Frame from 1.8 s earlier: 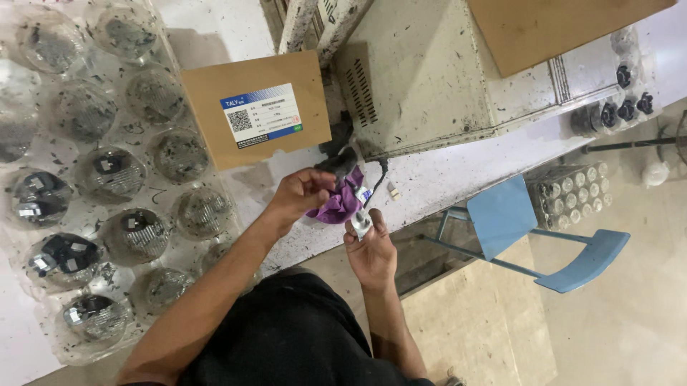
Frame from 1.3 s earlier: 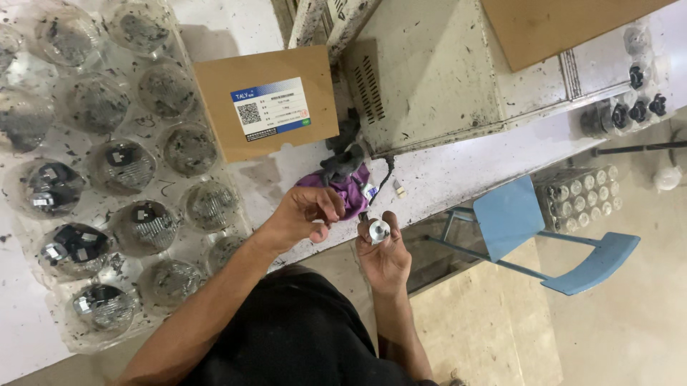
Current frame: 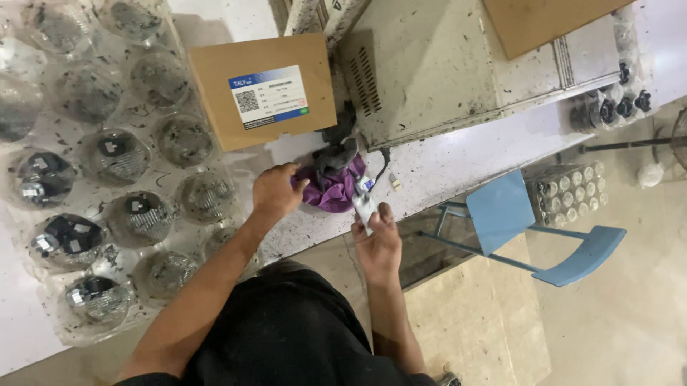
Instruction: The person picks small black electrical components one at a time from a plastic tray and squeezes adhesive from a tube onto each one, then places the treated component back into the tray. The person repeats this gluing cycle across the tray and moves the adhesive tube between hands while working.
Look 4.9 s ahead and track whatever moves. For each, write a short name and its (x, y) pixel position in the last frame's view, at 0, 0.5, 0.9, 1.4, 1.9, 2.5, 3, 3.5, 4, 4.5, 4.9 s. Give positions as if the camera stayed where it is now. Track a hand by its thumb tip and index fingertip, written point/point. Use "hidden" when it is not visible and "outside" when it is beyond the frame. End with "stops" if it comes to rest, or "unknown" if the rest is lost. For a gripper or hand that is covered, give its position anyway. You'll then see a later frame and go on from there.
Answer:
white and blue adhesive tube: (365, 209) (346, 188) (338, 191) (369, 189) (306, 182) (250, 198) (192, 226) (94, 277) (4, 303) (27, 253) outside
small black electrical component: (32, 191) (32, 191) (32, 191) (32, 191) (32, 191) outside outside outside outside outside outside
dark grey rag: (334, 159) (333, 162) (324, 163) (322, 162) (288, 162) stops
left hand: (308, 179)/(301, 161) (328, 166)/(322, 161) (319, 160)/(305, 148) (308, 163)/(307, 138) (110, 230)/(94, 215) (71, 183)/(49, 186) outside outside outside outside outside
right hand: (374, 219)/(381, 217) (348, 186)/(360, 193) (338, 192)/(352, 196) (370, 197)/(381, 206) (317, 193)/(333, 191) (263, 209)/(279, 207) (207, 236)/(224, 235) (109, 288)/(132, 288) (31, 307)/(45, 335) (57, 257)/(61, 274) (26, 268)/(27, 296)

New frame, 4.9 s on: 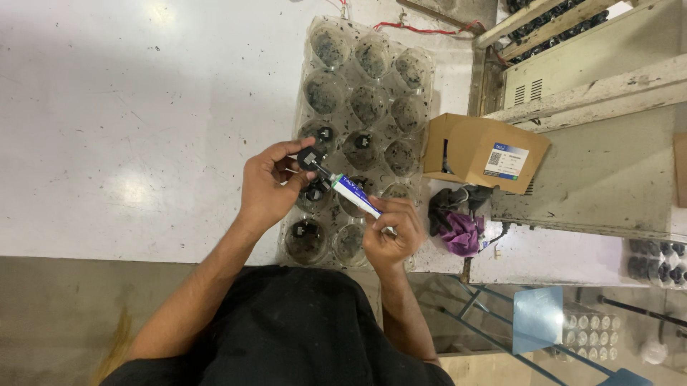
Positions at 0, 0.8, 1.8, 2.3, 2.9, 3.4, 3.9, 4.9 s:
white and blue adhesive tube: (356, 196) (356, 204) (361, 210) (360, 215) (404, 225) (416, 229) (408, 217) (382, 186)
small black electrical component: (309, 159) (307, 163) (311, 185) (311, 186) (316, 149) (324, 156) stops
left hand: (310, 173)/(310, 146) (309, 177)/(309, 153) (308, 190)/(320, 175) (302, 189)/(322, 180) (308, 156)/(318, 140) (319, 142)/(321, 133) (333, 129)/(336, 116) (331, 152)/(332, 123)
right hand: (368, 206)/(380, 224) (371, 215)/(379, 233) (373, 217)/(384, 241) (370, 221)/(387, 246) (406, 234)/(422, 257) (414, 237)/(428, 260) (410, 230)/(423, 247) (388, 197)/(404, 213)

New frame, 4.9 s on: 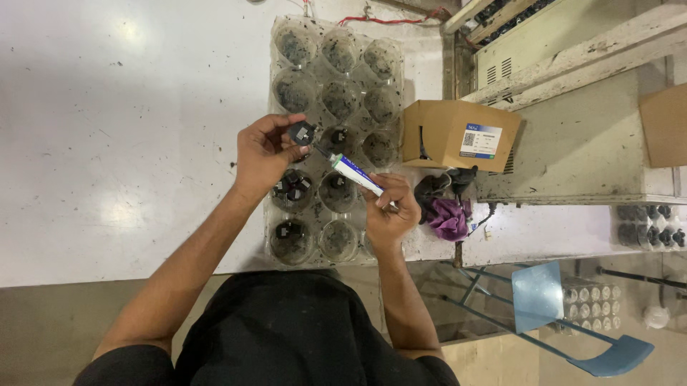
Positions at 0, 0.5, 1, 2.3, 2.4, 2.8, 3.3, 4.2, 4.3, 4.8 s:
white and blue adhesive tube: (357, 176) (357, 191) (353, 195) (353, 196) (357, 196) (354, 200) (355, 204) (393, 212) (393, 215) (387, 211)
small black electrical component: (302, 134) (306, 150) (304, 157) (310, 168) (312, 170) (311, 175) (311, 179) (292, 133) (291, 131) (287, 129)
left hand: (305, 149)/(302, 120) (305, 166)/(302, 143) (307, 173)/(307, 145) (306, 177)/(311, 156) (306, 179)/(313, 160) (305, 182)/(318, 171) (299, 180)/(319, 179) (286, 140)/(287, 125) (282, 136)/(289, 122) (282, 195)/(283, 175)
right hand: (365, 187)/(382, 201) (361, 199)/(380, 215) (360, 201)/(377, 223) (364, 204)/(379, 223) (362, 204)/(380, 225) (363, 206)/(380, 229) (365, 211)/(384, 233) (396, 223)/(414, 238) (395, 223)/(413, 239) (388, 219)/(407, 234)

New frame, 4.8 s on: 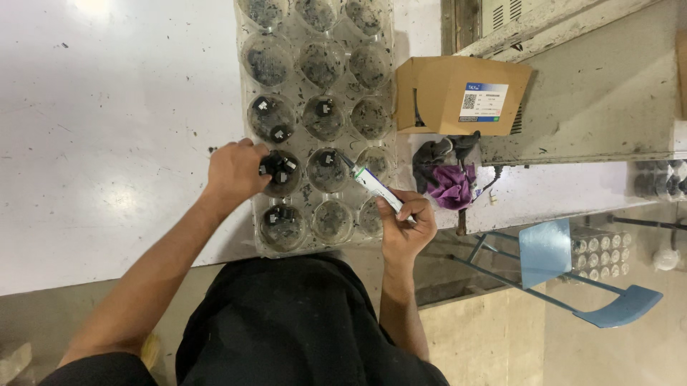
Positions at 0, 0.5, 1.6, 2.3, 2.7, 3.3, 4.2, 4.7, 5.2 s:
white and blue adhesive tube: (378, 190) (369, 186) (357, 204) (347, 206) (351, 208) (349, 210) (356, 217) (368, 216) (399, 237)
small black electrical component: (266, 167) hidden (278, 159) (278, 166) (284, 169) (281, 171) (296, 189) (296, 190) (265, 238)
left hand: (267, 178)/(265, 156) (263, 181)/(261, 168) (294, 170)/(280, 150) (281, 181)/(271, 156) (287, 187)/(281, 156) (291, 187)/(282, 158) (296, 200)/(302, 177) (299, 202)/(297, 175) (271, 243)/(261, 227)
right hand: (380, 199)/(401, 214) (372, 196)/(392, 208) (361, 212)/(386, 233) (354, 213)/(376, 238) (365, 213)/(382, 241) (358, 215)/(382, 243) (363, 218)/(387, 248) (372, 223)/(397, 250) (401, 245)/(420, 271)

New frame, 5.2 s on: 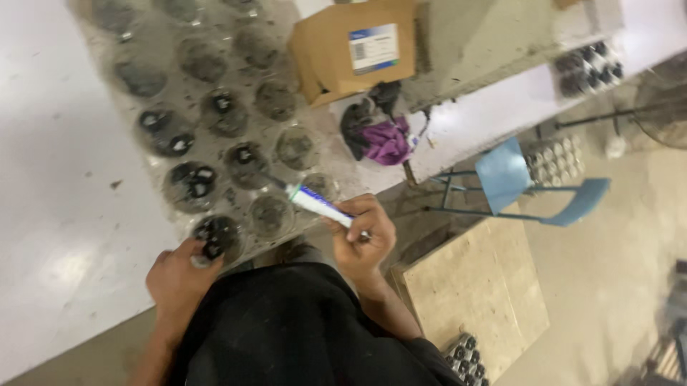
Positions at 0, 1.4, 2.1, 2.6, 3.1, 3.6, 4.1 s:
white and blue adhesive tube: (321, 207) (412, 230) (336, 238) (330, 223) (318, 209) (292, 205) (305, 208)
small black electrical component: (208, 253) hidden (224, 243) stops
small black electrical component: hidden hidden (205, 231) (202, 230) (192, 193) (217, 164) (168, 196)
left hand: (218, 255)/(201, 243) (196, 225)/(195, 218) (195, 240)/(203, 226) (203, 241)/(205, 223) (211, 201)/(195, 179) (227, 184)/(210, 154) (148, 223)/(163, 185)
right hand: (325, 215)/(353, 233) (410, 238)/(434, 256) (340, 245)/(362, 263) (337, 232)/(359, 249) (323, 225)/(351, 227) (301, 211)/(326, 228) (309, 216)/(335, 228)

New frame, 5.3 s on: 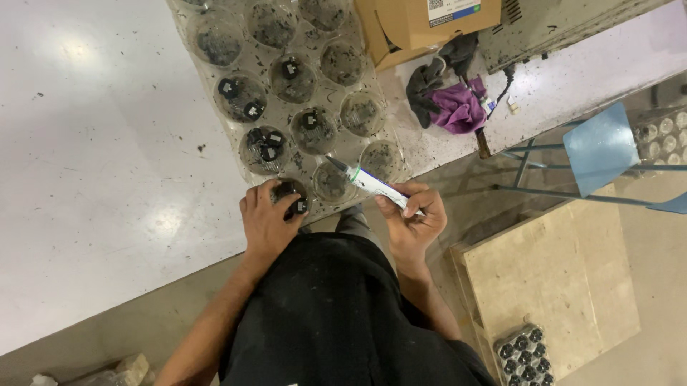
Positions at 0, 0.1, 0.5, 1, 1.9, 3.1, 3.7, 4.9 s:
white and blue adhesive tube: (378, 188) (379, 189) (392, 189) (488, 169) (556, 130) (440, 135) (420, 156) (370, 164)
small black electrical component: (283, 193) (283, 191) (281, 211) stops
small black electrical component: hidden hidden hidden hidden hidden hidden (267, 164) (229, 177)
left hand: (302, 212)/(297, 196) (303, 211)/(299, 196) (309, 215)/(296, 185) (395, 173)/(399, 143) (430, 75)/(427, 67) (293, 179)/(278, 172) (279, 165)/(270, 157) (216, 170)/(219, 166)
right hand: (382, 197)/(407, 209) (383, 198)/(409, 210) (395, 197)/(420, 209) (491, 178)/(511, 194) (559, 135)/(578, 150) (446, 142)/(472, 154) (425, 163)/(451, 173) (378, 174)/(405, 181)

